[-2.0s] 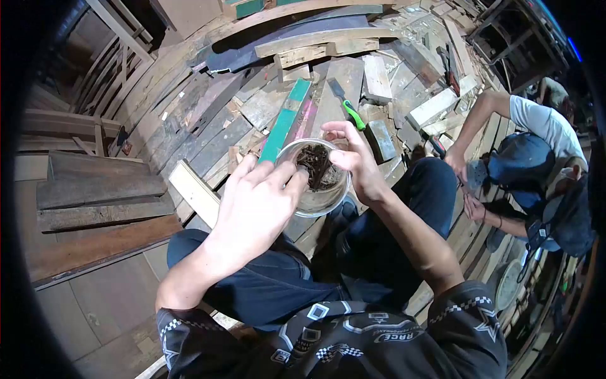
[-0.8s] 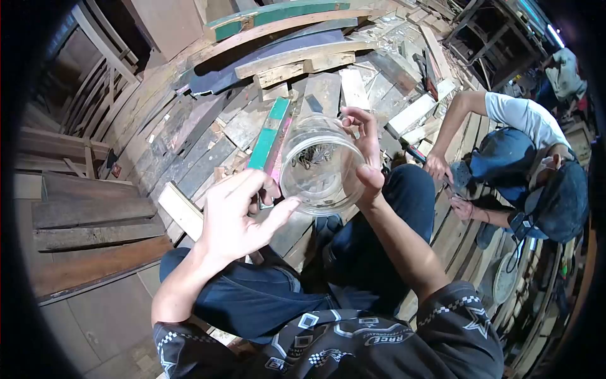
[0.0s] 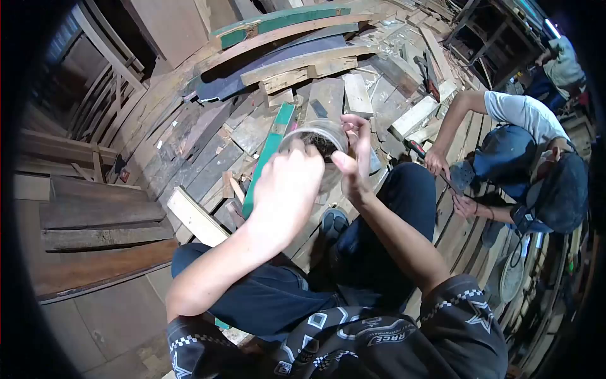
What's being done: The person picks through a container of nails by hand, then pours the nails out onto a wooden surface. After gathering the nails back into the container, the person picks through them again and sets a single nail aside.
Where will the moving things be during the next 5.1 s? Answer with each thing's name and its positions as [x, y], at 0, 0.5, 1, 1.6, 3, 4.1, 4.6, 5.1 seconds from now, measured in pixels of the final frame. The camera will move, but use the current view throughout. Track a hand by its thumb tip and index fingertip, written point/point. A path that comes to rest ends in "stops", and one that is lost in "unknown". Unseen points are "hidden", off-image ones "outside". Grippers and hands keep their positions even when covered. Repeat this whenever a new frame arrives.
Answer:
clear plastic container of nails: [319, 150] [327, 151] [331, 158] [333, 158] [325, 166] [346, 159] [342, 160] [342, 164]
left hand: [300, 174]/[302, 161] [332, 167]/[332, 149] [332, 178]/[329, 166] [329, 176]/[335, 159] [333, 153]/[329, 142] [339, 171]/[336, 171] [331, 170]/[328, 170] [333, 178]/[333, 166]
right hand: [329, 156]/[345, 117] [352, 168]/[361, 118] [353, 175]/[357, 123] [352, 175]/[365, 123] [323, 188]/[357, 131] [372, 156]/[371, 121] [369, 154]/[368, 121] [367, 160]/[365, 125]

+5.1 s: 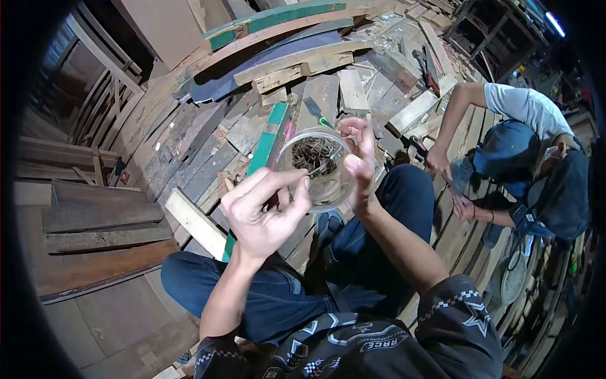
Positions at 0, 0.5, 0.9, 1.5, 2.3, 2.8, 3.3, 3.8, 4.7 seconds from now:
clear plastic container of nails: [317, 168] [318, 167] [317, 169] [319, 166] [324, 163] [324, 157] [319, 158] [320, 161] [334, 159]
left hand: [302, 184]/[300, 172] [302, 180]/[299, 172] [297, 181]/[300, 171] [273, 173]/[275, 157] [342, 170]/[354, 155] [342, 164]/[342, 158] [341, 172]/[354, 150] [337, 166]/[339, 156] [348, 161]/[346, 151]
right hand: [342, 164]/[344, 124] [343, 165]/[346, 122] [340, 165]/[344, 122] [347, 163]/[346, 122] [345, 163]/[352, 120] [343, 159]/[354, 118] [335, 153]/[349, 119] [337, 159]/[350, 121] [352, 142]/[357, 117]

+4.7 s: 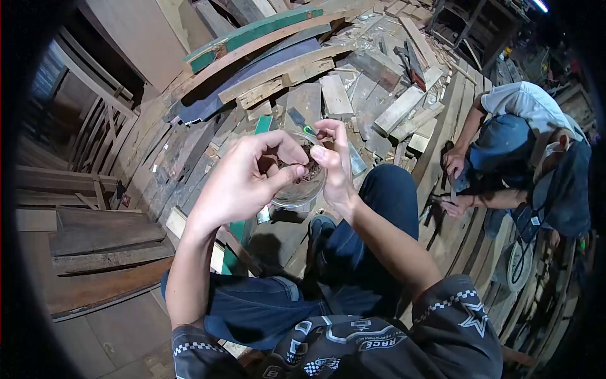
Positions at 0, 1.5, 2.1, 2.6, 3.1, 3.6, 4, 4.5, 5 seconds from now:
clear plastic container of nails: [297, 171] [302, 160] [300, 165] [292, 171] [287, 172] stops
small metal nail: [307, 168] [301, 145] [296, 169] [281, 169] [280, 168] [279, 158] [278, 150] [277, 152] [262, 167]
left hand: [302, 172]/[301, 162] [285, 150]/[289, 140] [288, 164]/[281, 155] [274, 163]/[271, 155] [274, 156]/[270, 150] [273, 149]/[271, 146] [272, 146]/[269, 144] [273, 147]/[270, 143] [258, 157]/[252, 157]
right hand: [310, 152]/[319, 126] [324, 143]/[326, 121] [323, 147]/[323, 120] [311, 149]/[317, 136] [304, 151]/[313, 134] [307, 151]/[311, 139] [303, 151]/[312, 134] [306, 149]/[311, 139] [294, 158]/[309, 141]

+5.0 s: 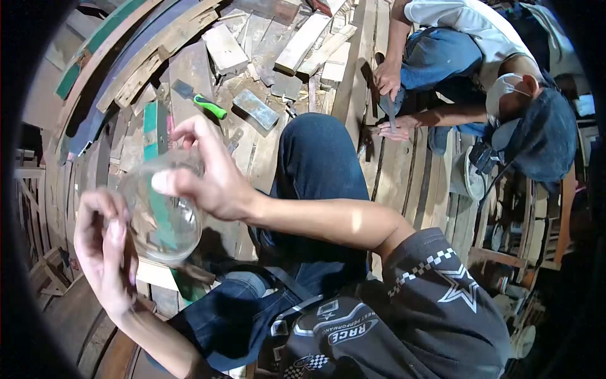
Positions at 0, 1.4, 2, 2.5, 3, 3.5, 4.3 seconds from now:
clear plastic container of nails: [163, 207] [167, 201] [154, 262] [204, 173] [216, 165] [194, 157] [173, 228]
left hand: [112, 216]/[111, 212] [101, 219]/[102, 195] [318, 135]/[314, 128] [351, 141]/[351, 137] [335, 129]/[333, 126] [115, 169]/[122, 163] [112, 257]/[118, 249]
right hand: [157, 186]/[179, 134] [159, 184]/[182, 148] [132, 285]/[180, 114] [167, 187]/[233, 68] [210, 150]/[243, 65] [233, 110]/[213, 81] [176, 219]/[165, 154]

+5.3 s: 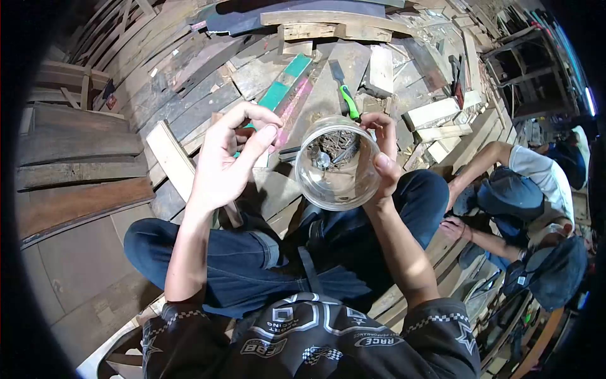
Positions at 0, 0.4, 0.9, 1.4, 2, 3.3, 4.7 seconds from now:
left hand: [273, 129]/[275, 122] [277, 130]/[278, 123] [281, 131]/[282, 131] [284, 131]/[286, 125] [284, 135]/[285, 134] stops

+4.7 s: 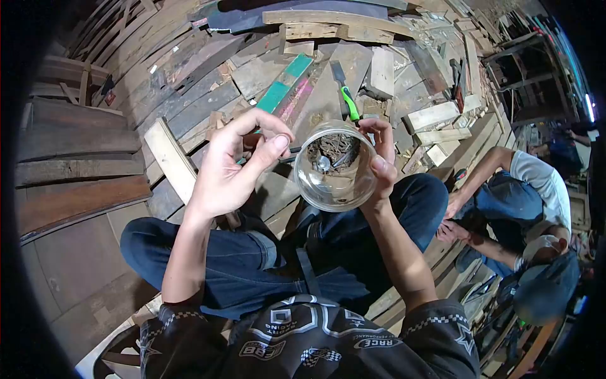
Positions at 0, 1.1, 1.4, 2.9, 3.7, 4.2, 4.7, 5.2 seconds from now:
clear plastic container of nails: [335, 164] [334, 165] hidden [328, 160] [333, 165] [349, 152] [330, 155] [323, 169]
left hand: [287, 139]/[287, 134] [286, 143]/[286, 138] [286, 142]/[286, 136] [292, 156]/[282, 160] [306, 165]/[293, 164] [272, 137]/[253, 154] [298, 160]/[286, 165] [296, 159]/[277, 164]

